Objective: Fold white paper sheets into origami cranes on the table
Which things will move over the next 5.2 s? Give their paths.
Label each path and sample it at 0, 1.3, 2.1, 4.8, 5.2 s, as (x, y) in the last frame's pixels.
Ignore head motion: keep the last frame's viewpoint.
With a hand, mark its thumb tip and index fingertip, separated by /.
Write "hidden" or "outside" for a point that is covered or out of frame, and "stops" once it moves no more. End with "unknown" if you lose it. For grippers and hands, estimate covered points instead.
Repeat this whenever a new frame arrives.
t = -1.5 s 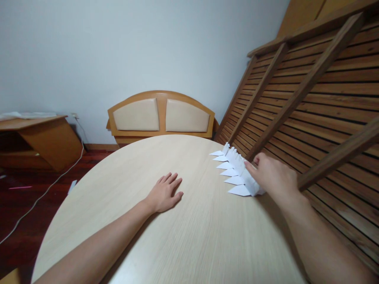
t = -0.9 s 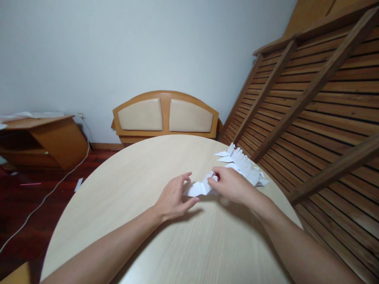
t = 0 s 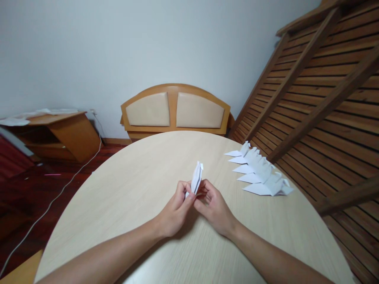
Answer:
white paper origami crane: (196, 179) (200, 192) (211, 183) (174, 220) (167, 218)
right hand: (188, 201)/(191, 191) (204, 181)/(206, 174) (232, 163)/(234, 161) (188, 219)/(190, 222) (187, 216)/(183, 221)

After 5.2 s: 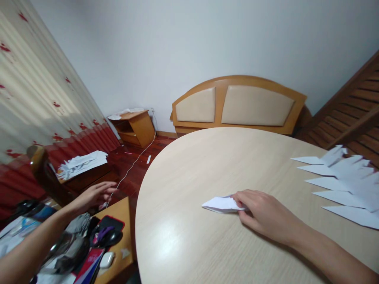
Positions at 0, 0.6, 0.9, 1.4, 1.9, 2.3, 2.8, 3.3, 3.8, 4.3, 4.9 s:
white paper origami crane: (224, 204) (233, 194) (243, 186) (245, 175) (253, 173) (266, 177) (255, 182) (252, 178) (256, 179) (252, 176) (257, 179)
left hand: (112, 185)/(116, 186) (228, 189)/(228, 178) (240, 181)/(240, 181) (250, 184)/(241, 188) (244, 179)/(236, 179) (236, 173)/(240, 173) (252, 186)/(246, 187) (249, 182)/(241, 185) (254, 188)/(247, 190) (256, 188)/(249, 185) (254, 185)/(249, 182)
right hand: (245, 209)/(241, 212) (238, 205)/(235, 208) (250, 196)/(246, 200) (250, 188)/(248, 183) (272, 179)/(267, 181) (285, 183)/(271, 173) (269, 176)/(263, 176) (272, 184)/(271, 175) (259, 195)/(265, 177) (277, 181)/(275, 180) (281, 179)/(280, 181)

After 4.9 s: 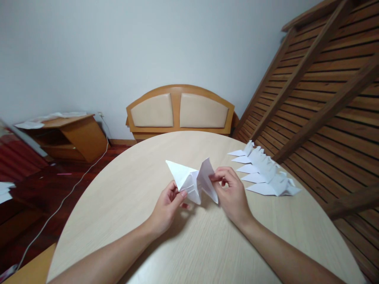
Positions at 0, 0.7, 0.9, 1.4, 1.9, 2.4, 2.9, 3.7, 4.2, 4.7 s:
white paper origami crane: (194, 181) (189, 181) (188, 183) (197, 175) (198, 188) (194, 187) (196, 186) (192, 185) (194, 179) (193, 180)
left hand: (189, 190)/(189, 186) (189, 195)/(186, 199) (189, 195)/(186, 199) (184, 188)/(178, 192) (176, 182)/(179, 187) (173, 182)/(176, 185) (179, 185)/(178, 184) (178, 184)/(179, 185) (170, 178)/(172, 179) (167, 177)/(165, 180)
right hand: (212, 177)/(211, 179) (199, 184)/(194, 182) (194, 191)/(193, 190) (211, 176)/(209, 178) (215, 194)/(211, 192) (215, 193)/(208, 191) (216, 186)/(208, 181) (212, 180)/(204, 178) (216, 174)/(211, 169) (218, 174)/(211, 164)

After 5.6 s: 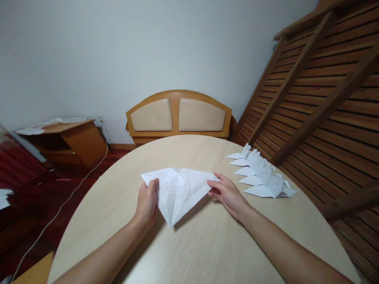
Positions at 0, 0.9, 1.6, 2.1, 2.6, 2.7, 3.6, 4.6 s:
white paper origami crane: (178, 192) (146, 183) (142, 175) stops
white paper origami crane: (272, 188) hidden (229, 196) (192, 191) (202, 194) (204, 195) (191, 189) (193, 187)
left hand: (162, 180)/(163, 179) (159, 184)/(160, 172) (181, 174)/(179, 166) (195, 202)/(192, 199) (195, 202)/(199, 203) (195, 201)/(199, 204) (193, 192)/(190, 200) (193, 194)/(197, 196)

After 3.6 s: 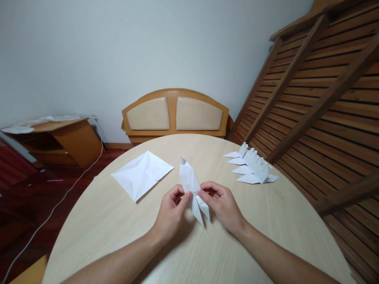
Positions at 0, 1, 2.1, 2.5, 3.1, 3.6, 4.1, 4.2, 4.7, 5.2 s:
white paper origami crane: (192, 188) (193, 186) (198, 187) (197, 185) (202, 182) (202, 182) (206, 193) (207, 197) (198, 193) (189, 192)
left hand: (194, 191)/(190, 199) (194, 193)/(197, 194) (192, 192)/(198, 194) (194, 195)/(202, 196) (192, 190)/(193, 185) (196, 196)/(197, 189) (190, 189)/(184, 179) (190, 191)/(188, 179) (185, 186)/(184, 188) (183, 186)/(179, 185)
right hand: (197, 192)/(197, 193) (197, 191)/(197, 190) (208, 182)/(208, 179) (203, 186)/(205, 183) (211, 181)/(219, 173) (201, 191)/(213, 167) (216, 181)/(214, 164) (215, 180)/(213, 164) (209, 177)/(207, 179) (201, 196)/(188, 189)

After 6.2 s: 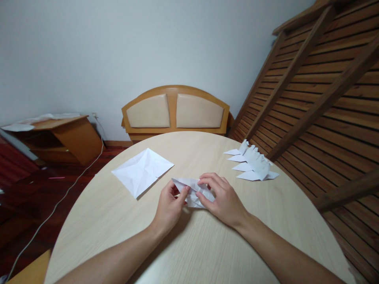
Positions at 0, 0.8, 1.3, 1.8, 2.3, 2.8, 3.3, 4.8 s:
white paper origami crane: (193, 192) (191, 181) (191, 182) (189, 184) (194, 189) (194, 179) (197, 187) (202, 181)
left hand: (191, 185)/(188, 187) (186, 182)/(182, 184) (185, 182)/(185, 186) (183, 186)/(185, 174) (185, 186)/(189, 179) (183, 185)/(191, 176) (182, 185)/(191, 178) (173, 172)/(174, 178)
right hand: (199, 192)/(197, 186) (197, 195)/(195, 195) (197, 193)/(197, 188) (198, 194)/(193, 189) (201, 190)/(198, 183) (210, 182)/(208, 185) (209, 183)/(205, 185) (243, 171)/(237, 166)

